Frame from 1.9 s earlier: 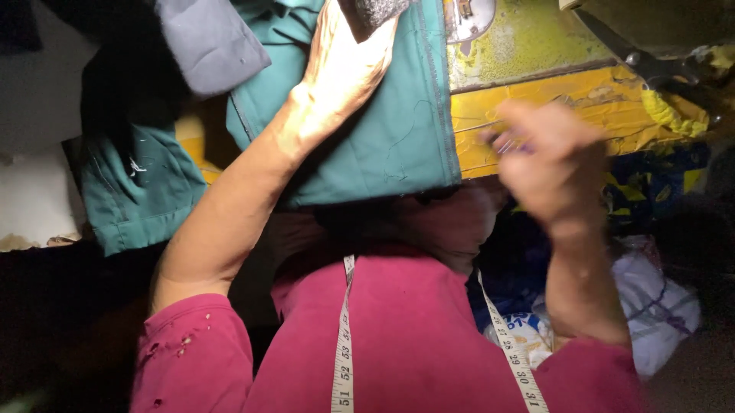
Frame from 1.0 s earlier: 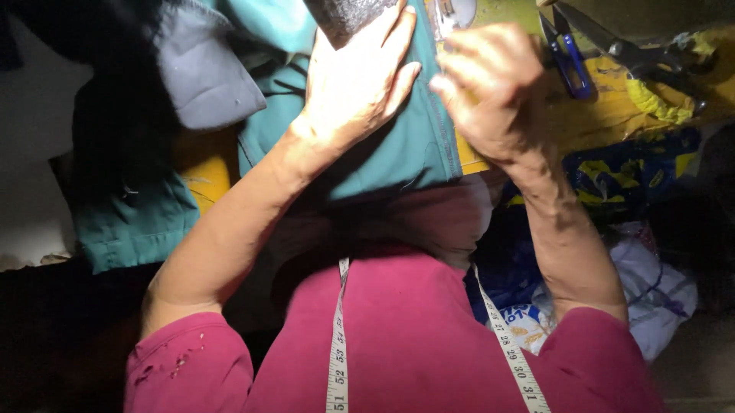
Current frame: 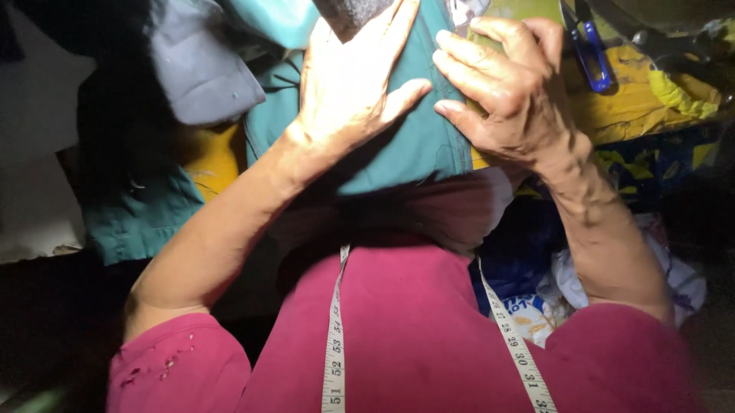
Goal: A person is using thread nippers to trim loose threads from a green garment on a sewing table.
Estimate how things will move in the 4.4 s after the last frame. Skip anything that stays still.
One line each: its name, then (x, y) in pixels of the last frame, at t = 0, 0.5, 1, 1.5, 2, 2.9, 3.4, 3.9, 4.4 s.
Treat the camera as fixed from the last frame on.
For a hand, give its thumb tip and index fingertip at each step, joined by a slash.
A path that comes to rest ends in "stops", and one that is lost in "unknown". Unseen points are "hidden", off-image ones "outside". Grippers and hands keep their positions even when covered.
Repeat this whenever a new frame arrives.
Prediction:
green garment: (402, 140) (412, 126) (412, 123) (413, 127) (410, 124) (398, 119) (421, 138) (383, 104) (423, 112)
left hand: (429, 84)/outside (460, 68)/outside (458, 55)/outside (442, 49)/outside (442, 46)/outside (437, 42)/outside (457, 39)/(454, 37) (557, 196)/(538, 201) (428, 130)/(404, 52)
right hand: (426, 100)/(438, 62) (458, 82)/(467, 31) (465, 90)/(469, 8) (462, 89)/outside (459, 85)/outside (464, 86)/outside (458, 200)/(486, 198) (480, 247)/(487, 214) (474, 233)/(505, 256)

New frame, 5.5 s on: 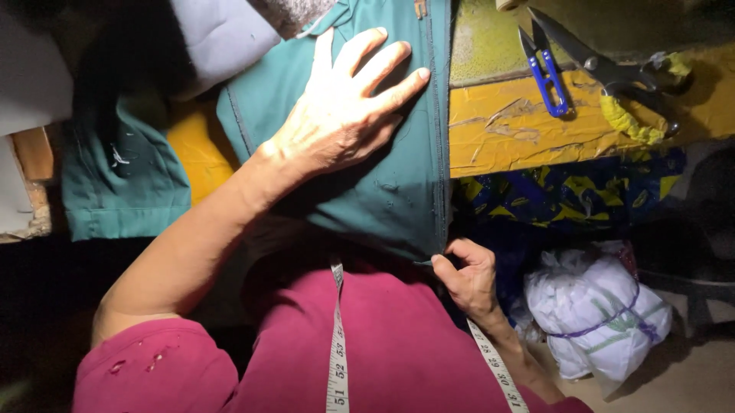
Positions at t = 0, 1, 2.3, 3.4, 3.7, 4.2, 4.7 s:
green garment: (396, 143) (396, 133) (396, 144) (393, 130) (399, 135) (398, 128) (399, 119)
left hand: (392, 117)/(425, 71) (398, 90)/(423, 47) (398, 123)/(424, 90) (391, 92)/(417, 52) (390, 109)/(423, 72) (381, 117)/(422, 73) (381, 94)/(422, 56)
right hand: (436, 254)/(442, 266) (439, 237)/(442, 248) (433, 238)/(438, 251) (437, 227)/(444, 242) (437, 224)/(445, 237) (443, 224)/(455, 240) (440, 221)/(456, 234)

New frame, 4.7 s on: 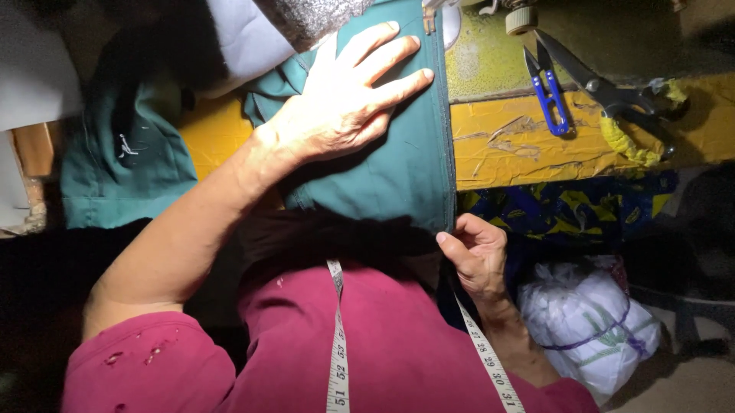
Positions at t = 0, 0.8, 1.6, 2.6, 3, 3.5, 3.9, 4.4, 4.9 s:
green garment: (402, 132) (409, 145) (401, 130) (406, 144) (405, 135) (399, 127) (402, 130) (392, 110) (393, 103)
left hand: (386, 108)/(428, 74) (394, 134)/(433, 96) (380, 109)/(426, 72) (397, 138)/(426, 106) (385, 132)/(422, 94) (381, 113)/(419, 77) (385, 121)/(419, 82) (392, 145)/(425, 118) (378, 139)/(428, 105)
right hand: (438, 235)/(453, 248) (437, 235)/(452, 249) (435, 230)/(450, 242) (434, 227)/(451, 243) (432, 226)/(449, 242) (431, 225)/(447, 241) (429, 224)/(441, 236) (434, 220)/(445, 235) (434, 212)/(434, 216)

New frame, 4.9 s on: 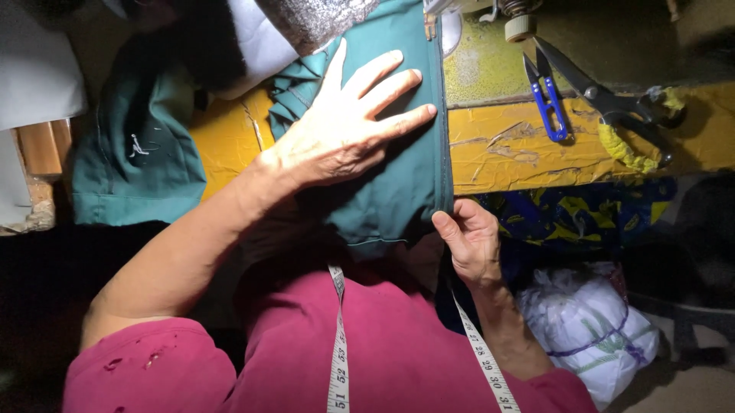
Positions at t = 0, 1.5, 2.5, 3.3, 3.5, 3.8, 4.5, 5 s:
green garment: (396, 106) (392, 104) (393, 100) (363, 107) (360, 99) (354, 83) (371, 64) (375, 43)
left hand: (381, 141)/(431, 108) (402, 170)/(430, 143) (385, 139)/(431, 106) (408, 186)/(426, 181) (436, 195)/(416, 151) (405, 170)/(423, 136) (429, 140)/(427, 113) (408, 74)/(424, 74)
right hand: (435, 215)/(436, 218) (454, 200)/(437, 184) (449, 161)/(433, 155) (441, 124)/(429, 115) (452, 140)/(435, 123) (441, 165)/(429, 151) (465, 149)/(444, 138) (471, 134)/(451, 123)

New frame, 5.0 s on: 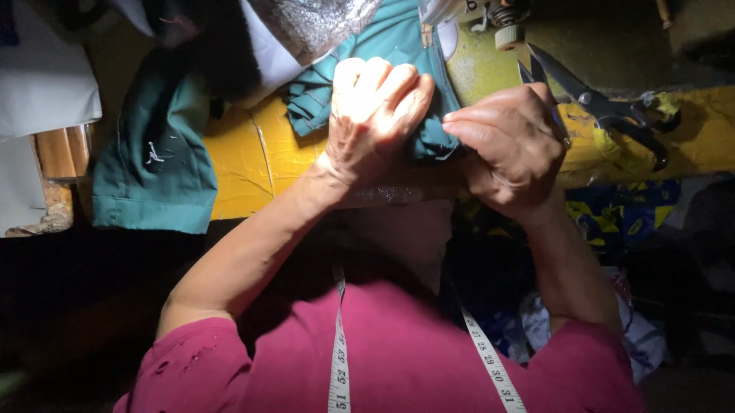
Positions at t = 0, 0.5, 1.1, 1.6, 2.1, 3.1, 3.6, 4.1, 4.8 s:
green garment: (373, 52) (376, 62) (375, 57) (376, 50) (399, 49) (415, 82) (420, 81) (417, 80) (277, 101)
blue thread nippers: (542, 85) (542, 85) (542, 85) (542, 85) (542, 85) (542, 85) (542, 85) (542, 85) (510, 120)
left hand: (405, 80)/(420, 81) (411, 125)/(422, 104) (410, 130)/(424, 90) (403, 128)/(423, 89) (394, 116)/(419, 75) (377, 72)/(414, 39) (381, 71)/(419, 32) (382, 68)/(412, 28) (323, 158)/(332, 136)
right hand: (465, 137)/(446, 126) (454, 152)/(436, 142) (453, 142)/(434, 134) (448, 137)/(431, 127) (449, 121)/(432, 117) (730, 159)/outside unknown

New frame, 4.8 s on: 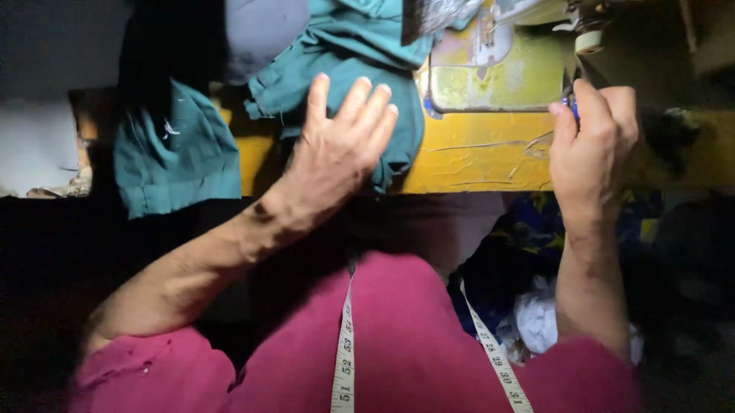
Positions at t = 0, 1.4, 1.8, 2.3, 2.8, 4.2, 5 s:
green garment: (339, 63) (331, 80) (326, 79) (340, 145) (396, 133) (385, 114) (396, 108)
blue thread nippers: (571, 101) (450, 88) (426, 100) (501, 136) (459, 133) hidden hidden
left hand: (377, 127)/(389, 105) (367, 143)/(389, 122) (359, 147)/(387, 128) (378, 290)/(400, 282) (395, 123)/(389, 93) (399, 165)/(372, 89) (399, 142)/(386, 80)
right hand: (553, 105)/(582, 79) (428, 89)/(447, 83) (417, 104)/(427, 98) (462, 125)/(486, 123) (427, 127)/(455, 131) (572, 80)/(569, 85) (485, 94)/(481, 102)

